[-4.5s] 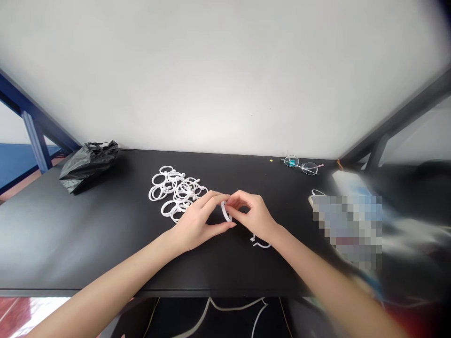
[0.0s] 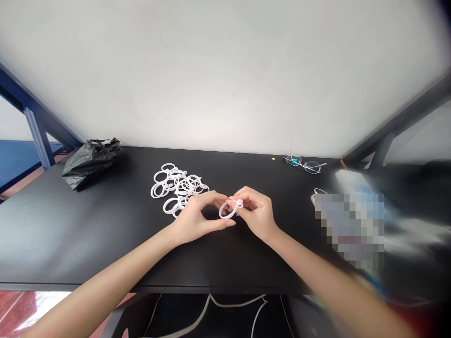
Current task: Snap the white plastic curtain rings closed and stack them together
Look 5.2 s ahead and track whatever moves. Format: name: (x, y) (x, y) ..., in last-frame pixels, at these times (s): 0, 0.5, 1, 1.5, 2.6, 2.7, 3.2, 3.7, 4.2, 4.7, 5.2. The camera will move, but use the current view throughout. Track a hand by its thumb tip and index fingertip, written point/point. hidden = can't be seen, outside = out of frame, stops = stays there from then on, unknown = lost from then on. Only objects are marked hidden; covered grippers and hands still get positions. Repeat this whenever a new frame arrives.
white plastic curtain ring: (229, 208) (220, 198) (219, 200) hidden hidden hidden hidden hidden hidden hidden hidden
pile of white curtain rings: (178, 188) (178, 188) (178, 188) (178, 188) (229, 184) (230, 182) (234, 168) stops
stack of white curtain rings: hidden hidden hidden hidden hidden hidden (200, 168) (199, 173) (205, 182) (183, 172) (192, 177)
left hand: (234, 223)/(234, 205) (224, 211)/(222, 194) (223, 213)/(221, 193) (196, 191)/(193, 175) (225, 173)/(224, 171) (220, 173)/(220, 171) (197, 166)/(198, 183) (203, 173)/(202, 181) (207, 171)/(212, 187) (181, 157)/(196, 163) (194, 161)/(207, 176)
right hand: (228, 205)/(229, 207) (236, 199)/(231, 197) (234, 203)/(233, 208) (240, 192)/(236, 184) (233, 205)/(231, 178) (235, 208)/(233, 179) (219, 199)/(219, 200) (223, 193)/(222, 197) (220, 184)/(219, 189) (212, 188)/(210, 187) (215, 179)/(224, 182)

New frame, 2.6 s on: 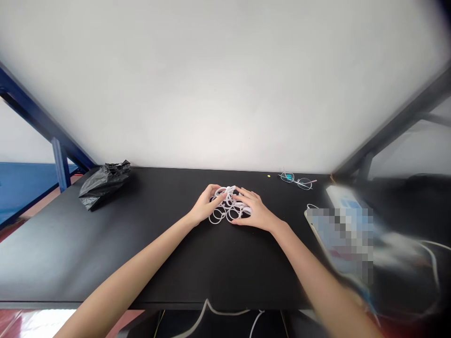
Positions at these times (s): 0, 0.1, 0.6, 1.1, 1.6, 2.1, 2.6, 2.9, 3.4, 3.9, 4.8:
pile of white curtain rings: (228, 205) (229, 204) (232, 194) stops
stack of white curtain rings: hidden hidden (202, 188) (201, 193) (207, 201) (187, 192) (196, 196) (206, 200) (222, 214) (223, 212) (215, 218)
left hand: (225, 193)/(223, 190) (220, 193)/(221, 190) (200, 187)/(201, 202) (205, 193)/(204, 200) (209, 191)/(214, 205) (186, 179)/(199, 184) (197, 183)/(209, 196) (206, 189)/(216, 197) (230, 224)/(236, 241) (221, 219)/(225, 204) (223, 221)/(230, 217)
right hand: (232, 222)/(230, 196) (234, 225)/(232, 197) (219, 216)/(220, 217) (223, 211)/(222, 214) (221, 203)/(219, 207) (213, 206)/(212, 204) (217, 200)/(224, 202) (219, 206)/(214, 206) (219, 214)/(222, 219) (220, 215)/(229, 213) (220, 210)/(209, 228)

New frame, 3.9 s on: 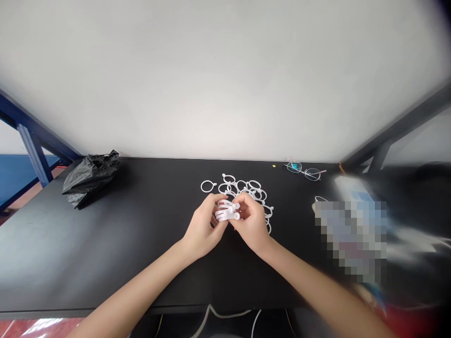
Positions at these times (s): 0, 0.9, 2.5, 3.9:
stack of white curtain rings: (227, 211) (218, 220) (155, 212) (159, 204)
left hand: (224, 218)/(228, 202) (226, 221)/(234, 215) (156, 215)/(148, 215) (210, 192)/(207, 195)
right hand: (223, 215)/(234, 212) (224, 212)/(211, 231) (249, 188)/(245, 187) (230, 211)/(231, 217)

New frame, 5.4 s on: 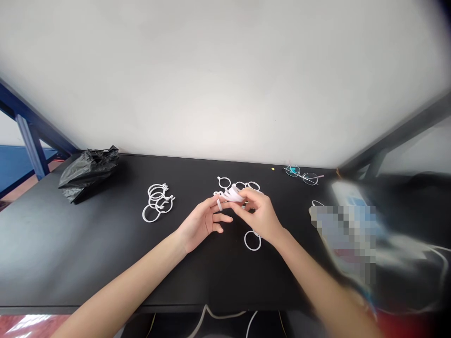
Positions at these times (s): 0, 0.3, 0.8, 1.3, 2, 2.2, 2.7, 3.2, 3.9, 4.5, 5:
stack of white curtain rings: (228, 196) (224, 201) (218, 199) (233, 223) (225, 228) (228, 223) (230, 225) (232, 225) (235, 244) (234, 225) (148, 195)
left hand: (219, 195)/(231, 199) (225, 199)/(231, 202) (226, 203)/(232, 210) (224, 228)/(240, 242) (225, 219)/(222, 243) (216, 215)/(222, 239) (220, 217)/(223, 235) (224, 216)/(225, 231) (229, 253)/(231, 265) (223, 235)/(226, 243) (153, 202)/(138, 215)
right hand: (232, 203)/(235, 205) (226, 210)/(226, 212) (234, 201)/(234, 205) (230, 227)/(229, 219) (225, 239)/(228, 224) (226, 234)/(230, 222) (234, 231)/(228, 223) (227, 248)/(221, 226) (243, 286)/(234, 256) (238, 254)/(230, 225) (240, 196)/(239, 198)

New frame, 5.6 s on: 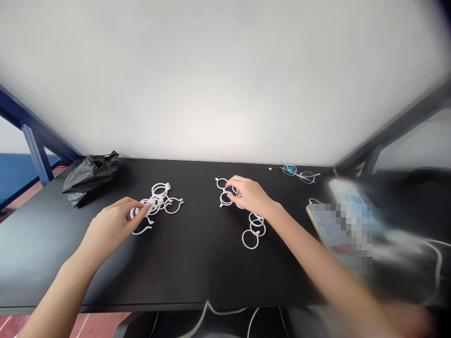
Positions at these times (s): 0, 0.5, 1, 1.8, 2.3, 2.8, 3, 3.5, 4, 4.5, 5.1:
stack of white curtain rings: hidden (223, 193) (220, 213) (209, 199) (210, 200) (209, 199) (210, 202) (212, 199) (225, 216) (230, 214) (228, 220)
left hand: (150, 207)/(144, 215) (160, 198)/(158, 198) (227, 212)/(225, 190) (206, 187)/(215, 183) (196, 180)/(217, 182) (193, 178)/(215, 180) (197, 180)/(218, 184) (220, 212)/(232, 220) (243, 250)/(249, 247) (233, 228)/(213, 239) (223, 228)/(236, 213)
right hand: (230, 195)/(226, 191) (227, 195)/(226, 194) (232, 182)/(230, 177) (221, 191)/(218, 194) (250, 180)/(253, 178) (249, 178)/(249, 181) (231, 184)/(228, 187) (234, 193)/(221, 210) (218, 224)/(212, 213) (227, 221)/(228, 212) (213, 239)/(218, 238)

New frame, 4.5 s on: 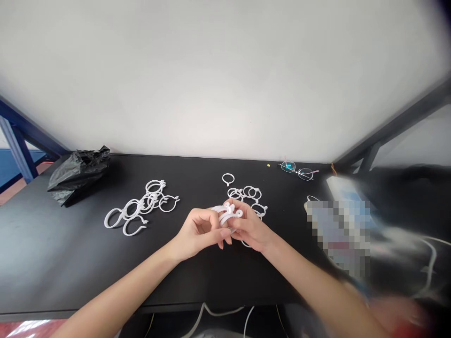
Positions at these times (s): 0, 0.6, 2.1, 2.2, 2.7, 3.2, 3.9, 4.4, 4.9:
stack of white curtain rings: (228, 214) (226, 220) (218, 223) (218, 221) (218, 220) (220, 217) (216, 223) (160, 223) (150, 228)
left hand: (231, 229)/(210, 241) (220, 227)/(234, 211) (219, 219)/(226, 215) (221, 220)/(227, 215) (219, 220)/(224, 222) (213, 219)/(213, 228) (219, 214)/(219, 226) (158, 221)/(147, 230) (151, 218)/(151, 209)
right hand: (224, 222)/(226, 212) (210, 240)/(215, 238) (215, 220)/(215, 241) (214, 226)/(211, 239) (215, 226)/(214, 240) (210, 225)/(215, 233) (225, 228)/(222, 247) (232, 204)/(226, 202) (255, 196)/(255, 194)

